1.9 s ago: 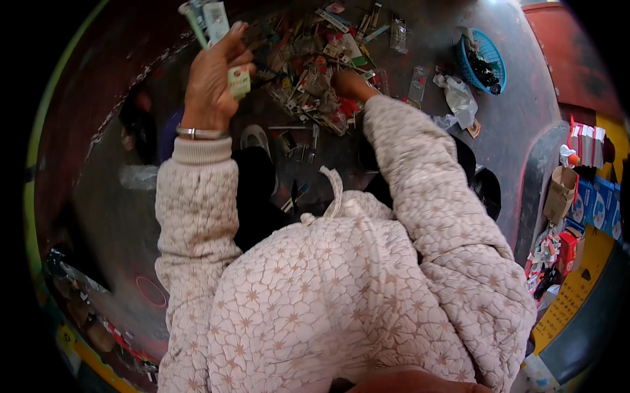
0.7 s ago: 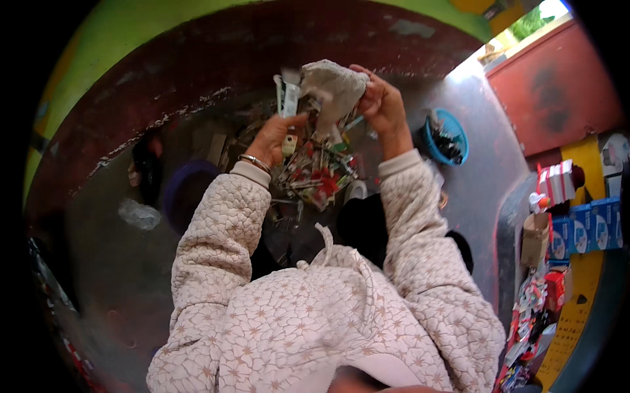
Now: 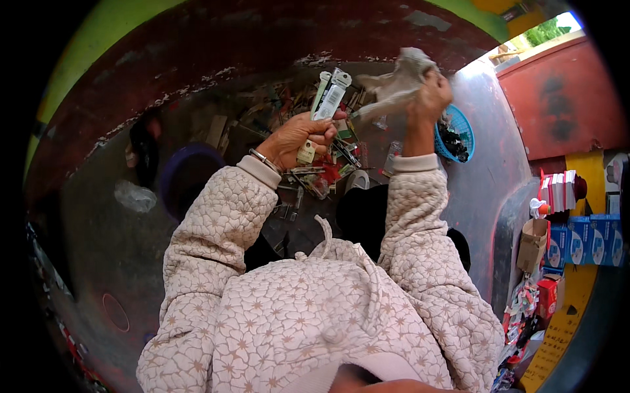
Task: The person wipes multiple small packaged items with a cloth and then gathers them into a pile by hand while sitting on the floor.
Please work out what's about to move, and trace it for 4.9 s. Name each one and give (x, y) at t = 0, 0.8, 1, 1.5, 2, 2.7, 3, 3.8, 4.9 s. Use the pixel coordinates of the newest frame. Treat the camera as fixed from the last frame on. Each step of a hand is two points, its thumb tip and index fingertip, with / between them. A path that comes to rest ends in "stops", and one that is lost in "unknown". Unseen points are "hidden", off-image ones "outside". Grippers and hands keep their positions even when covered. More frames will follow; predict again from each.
bunch of slim green refill packets: (324, 106) (328, 105) (321, 100) (328, 111) (312, 102) (315, 105) (316, 103) (320, 114) (298, 100)
off-white wiping cloth: (402, 83) (392, 86) (373, 82) (346, 97) (345, 109) (342, 105) (341, 102) (390, 126) (349, 139)
left hand: (333, 120)/(342, 119) (325, 112)/(347, 110) (319, 103)/(344, 108) (334, 123)/(341, 129) (329, 111)/(330, 117) (334, 123)/(334, 127) (335, 120)/(335, 120) (329, 130)/(333, 122) (308, 110)/(316, 92)
right hand: (422, 68)/(425, 70) (415, 68)/(409, 66) (399, 68)/(390, 62) (345, 73)/(354, 71) (345, 73)/(345, 79) (324, 93)/(329, 78) (327, 94)/(335, 84) (387, 90)/(386, 84) (332, 113)/(332, 110)

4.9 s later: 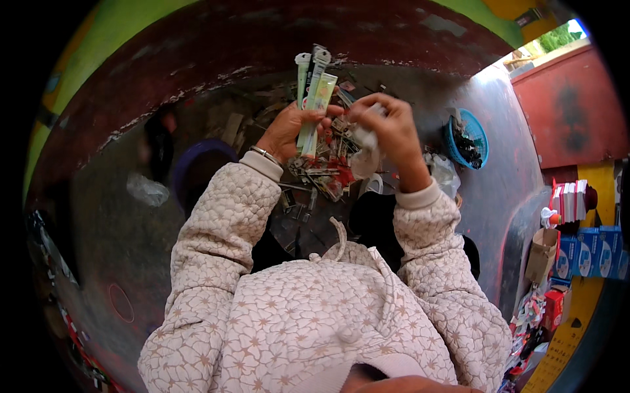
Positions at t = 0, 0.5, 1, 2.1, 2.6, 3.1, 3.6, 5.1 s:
bunch of slim green refill packets: (314, 101) (341, 114) (344, 123) (341, 117) (349, 120) (347, 123) (345, 126) (348, 134)
off-white wiping cloth: (365, 142) (371, 146) (386, 158) (360, 150) (382, 124) (379, 130) (379, 126) (395, 85)
left hand: (324, 112)/(332, 94) (348, 131)/(354, 125) (348, 144)/(352, 142) (347, 139)/(351, 134) (349, 131)/(355, 131) (351, 135)/(355, 133) (350, 142)/(359, 130) (344, 149)/(349, 144)
right hand: (348, 116)/(348, 112) (366, 104)/(360, 101) (380, 115)/(370, 109) (366, 104)/(359, 104) (378, 103)/(386, 84) (376, 103)/(376, 102) (376, 100)/(373, 95) (400, 86)/(400, 82)

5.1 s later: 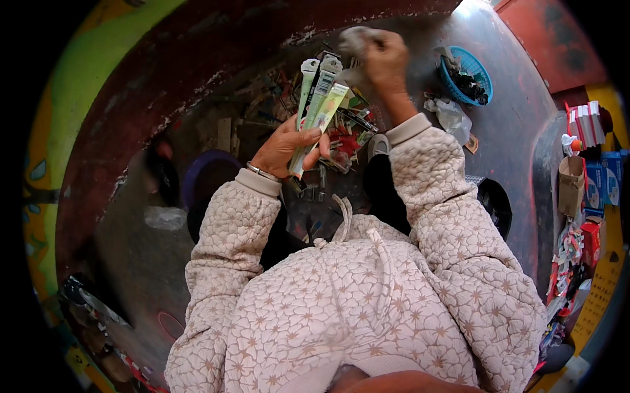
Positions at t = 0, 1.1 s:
off-white wiping cloth: (355, 41) (349, 94)
right hand: (361, 40)/(360, 36) (333, 67)/(340, 64)

